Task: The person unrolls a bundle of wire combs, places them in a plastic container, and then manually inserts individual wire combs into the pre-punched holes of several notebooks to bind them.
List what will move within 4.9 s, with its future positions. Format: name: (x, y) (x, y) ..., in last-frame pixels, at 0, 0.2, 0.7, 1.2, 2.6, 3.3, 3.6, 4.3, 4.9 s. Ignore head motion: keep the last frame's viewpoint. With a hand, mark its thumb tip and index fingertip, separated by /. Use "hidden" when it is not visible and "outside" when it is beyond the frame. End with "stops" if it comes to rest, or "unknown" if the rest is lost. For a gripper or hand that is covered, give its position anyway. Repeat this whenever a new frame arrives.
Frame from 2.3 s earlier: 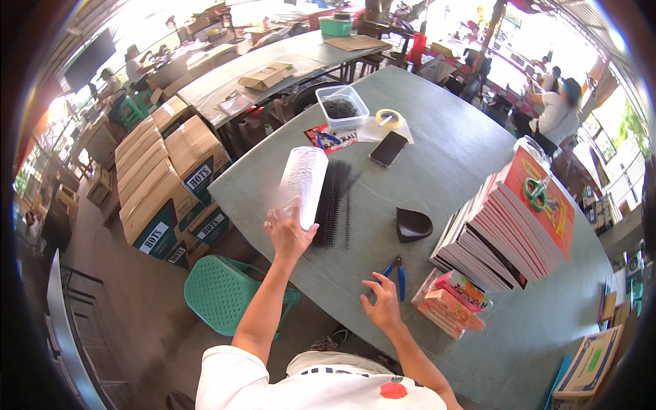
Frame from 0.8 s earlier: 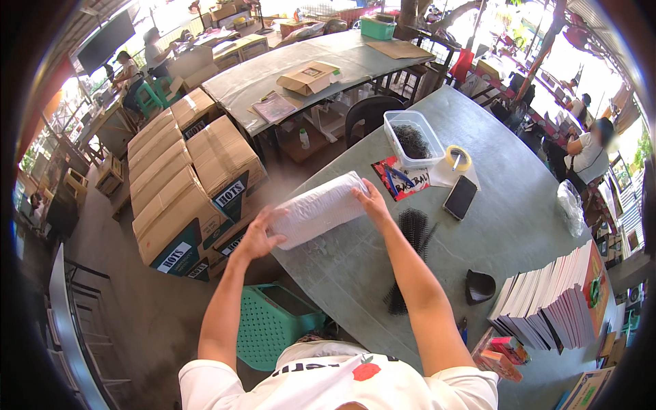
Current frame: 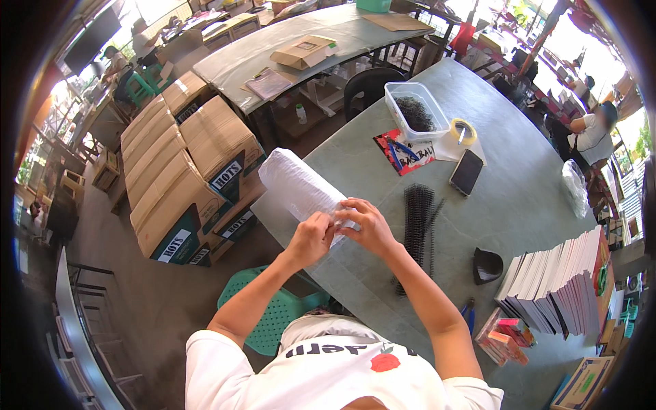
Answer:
white paper wrapper sleeve: (305, 193) (307, 195) (307, 196) (320, 188) (306, 221) (350, 211) (333, 203) (333, 199) (348, 189)
left hand: (332, 228)/(328, 229) (285, 199)/(286, 199) (333, 201)/(325, 191) (331, 165)/(326, 166) (280, 232)/(271, 218) (336, 217)/(328, 213) (308, 234)/(305, 234) (310, 155)/(310, 161) (340, 168)/(338, 155)
right hand: (344, 228)/(336, 214) (342, 217)/(340, 214) (339, 197)/(339, 191) (346, 215)/(372, 178) (318, 188)/(335, 170) (341, 172)/(361, 160) (343, 168)/(364, 163) (351, 175)/(376, 175) (341, 160)/(376, 139)

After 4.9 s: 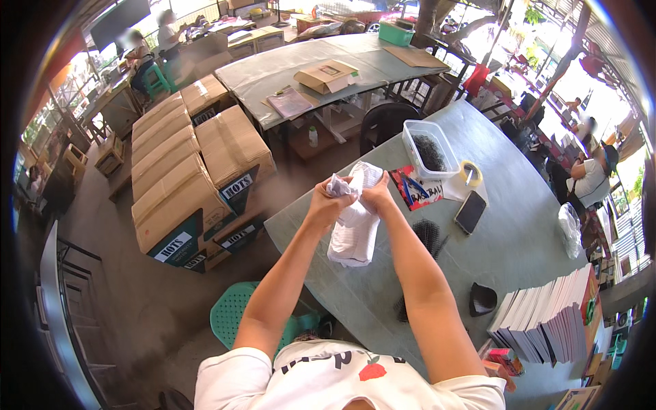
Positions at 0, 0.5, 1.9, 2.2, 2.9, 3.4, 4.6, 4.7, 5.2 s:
white paper wrapper sleeve: (356, 217) (354, 213) (371, 209) (377, 206) (366, 222) (365, 227) (408, 273) (406, 282) (409, 228)
torn piece of white paper: hidden (283, 281) (270, 264) (249, 230) (298, 185) (303, 224) (390, 220) (372, 233) (363, 163)
left hand: (353, 197)/(353, 185) (278, 280)/(283, 271) (259, 269)/(260, 257) (285, 233)/(273, 225) (314, 180)/(334, 162) (357, 231)/(348, 188) (474, 233)/(443, 226) (462, 242)/(436, 227) (444, 150)/(430, 155)
right hand: (349, 189)/(383, 172) (353, 187)/(389, 178) (386, 186)/(400, 182) (388, 206)/(402, 180) (356, 253)/(392, 205) (344, 254)/(388, 213) (426, 256)/(384, 258) (429, 256)/(390, 250) (442, 257)/(388, 246)

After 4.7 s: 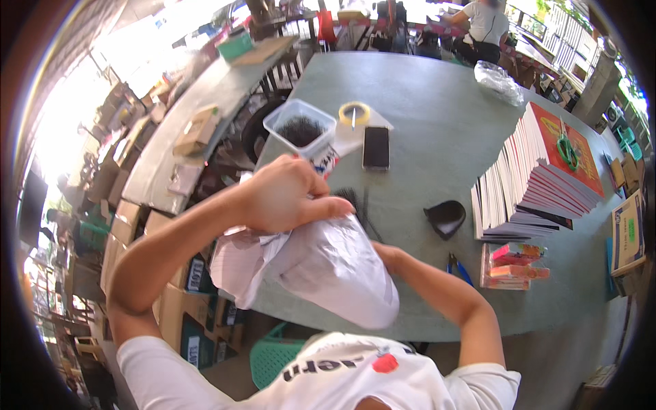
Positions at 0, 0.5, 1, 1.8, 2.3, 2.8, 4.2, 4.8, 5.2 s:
white paper wrapper sleeve: (336, 269) (307, 220) (358, 165) (285, 236) (323, 201) (360, 261) (298, 298) (471, 342) (497, 354)
torn piece of white paper: (244, 264) (224, 202) (292, 149) (243, 287) (289, 273) (310, 308) (236, 317) (316, 322) (393, 317)
bundle of black wire coils: hidden (361, 296) (394, 273) (381, 240) (341, 256) (341, 222) (353, 233) stops
left hand: (339, 210)/(313, 210) (280, 132)/(279, 143) (328, 80)/(330, 84) (246, 232)/(247, 225) (284, 242)/(284, 234) (313, 282)/(315, 275) (238, 258)/(250, 266) (465, 305)/(468, 299) (351, 277)/(360, 283)
right hand: (352, 226)/(323, 241) (365, 219)/(311, 242) (433, 259)/(383, 262) (401, 226)/(419, 210) (363, 228)/(389, 209) (395, 220)/(397, 215) (415, 238)/(408, 226) (467, 323)/(458, 308) (495, 323)/(481, 304)

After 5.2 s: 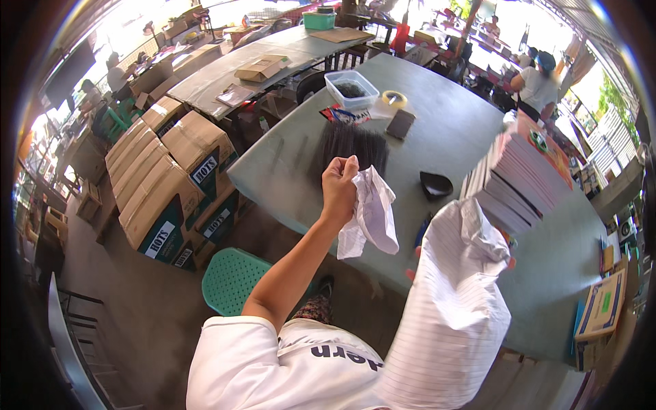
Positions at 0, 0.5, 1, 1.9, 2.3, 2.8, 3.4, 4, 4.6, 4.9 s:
white paper wrapper sleeve: (453, 302) (414, 209) (465, 189) (444, 181) (451, 194) (511, 326) outside outside (485, 379) (455, 364)
torn piece of white paper: (369, 212) (429, 189) (463, 174) (445, 177) (451, 195) (524, 293) hidden hidden hidden hidden
clear plastic container: (351, 89) (351, 89) (351, 89) (353, 89) (356, 69) (451, 282) outside outside (472, 379) (444, 362)
clump of black wire offcuts: (350, 91) (350, 91) (350, 91) (352, 92) (355, 72) (444, 287) (484, 405) (501, 407) (478, 380) hidden
clear plastic bag: hidden hidden hidden hidden hidden hidden (497, 347) (497, 347) (497, 347) (487, 331)
left hand: (350, 158)/(354, 169) (427, 154)/(427, 154) (305, 134)/(295, 137) (326, 94)/(316, 104) (332, 80)/(332, 81) (398, 257)/(416, 246) (473, 394)/(485, 390) (508, 404)/(508, 392) (462, 376)/(458, 362) (435, 359)/(429, 351)
right hand: (455, 257)/(445, 243) (450, 169)/(444, 162) (463, 173)/(459, 170) (454, 175)/(453, 175) (459, 188)/(458, 186) (527, 312)/(529, 299) outside outside (490, 362)/(487, 361) (502, 330)/(502, 336)

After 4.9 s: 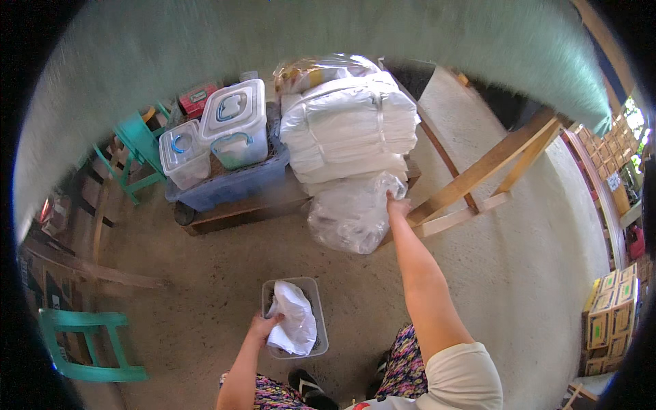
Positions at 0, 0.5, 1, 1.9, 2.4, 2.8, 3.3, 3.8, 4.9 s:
white paper wrapper sleeve: (293, 318) (309, 332) (309, 332) (309, 332) (316, 327) (322, 348) (363, 286) (329, 251) (350, 238)
clear plastic container: (295, 318) (307, 329) (307, 329) (313, 328) (318, 325) (323, 341) (358, 282) (326, 248) (330, 219)
clump of black wire offcuts: hidden hidden hidden hidden hidden (347, 323) (370, 311) (352, 250) hidden
clear plastic bag: (354, 213) (352, 227) (340, 231) (331, 231) (333, 237) (338, 238) (340, 238) (340, 239) (339, 216)
left hand: (284, 319)/(275, 310) (278, 278)/(273, 264) (306, 236)/(300, 217) (299, 315)/(286, 318) (300, 332)/(295, 330) (289, 341)/(290, 321) (330, 261)/(336, 242) (297, 238)/(304, 236) (334, 194)/(312, 181)
right hand: (387, 191)/(400, 198) (393, 221)/(389, 217) (412, 225)/(412, 216) (352, 224)/(353, 216) (382, 209)/(374, 208) (381, 209)/(387, 193) (390, 220)/(386, 208) (399, 232)/(389, 233) (385, 213)/(372, 193)

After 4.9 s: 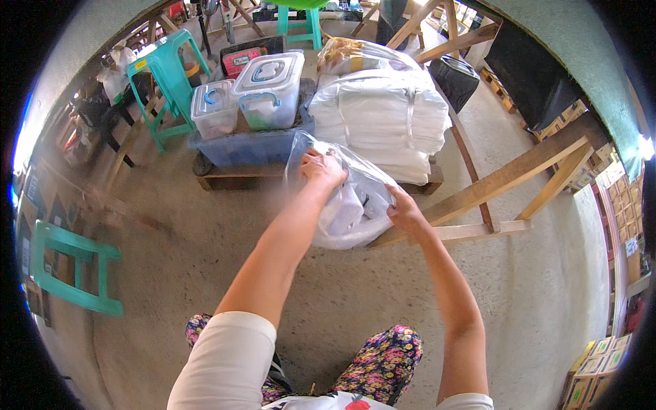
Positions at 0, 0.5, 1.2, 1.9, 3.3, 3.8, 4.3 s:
white paper wrapper sleeve: (343, 210) (378, 203) (373, 188) (360, 196) (341, 198) (353, 210) (368, 199)
clear plastic container: (330, 190) (344, 188) (338, 174) (238, 177) (284, 269) stops
clump of black wire offcuts: hidden hidden (367, 188) (341, 212) (330, 221) (329, 213) (349, 219)
clear plastic bag: (343, 195) (360, 201) (368, 196) (353, 198) (335, 199) (341, 208) (351, 200)
left hand: (345, 174)/(327, 157) (364, 171)/(344, 146) (358, 161)/(337, 137) (211, 182)/(193, 172) (327, 212)/(333, 203) (326, 208)/(317, 199) (356, 208)/(356, 210)
right hand: (392, 205)/(384, 182) (403, 202)/(398, 177) (368, 224)/(368, 221) (358, 242)/(357, 230) (358, 262)/(334, 254) (363, 264)/(350, 246) (371, 245)/(364, 240)

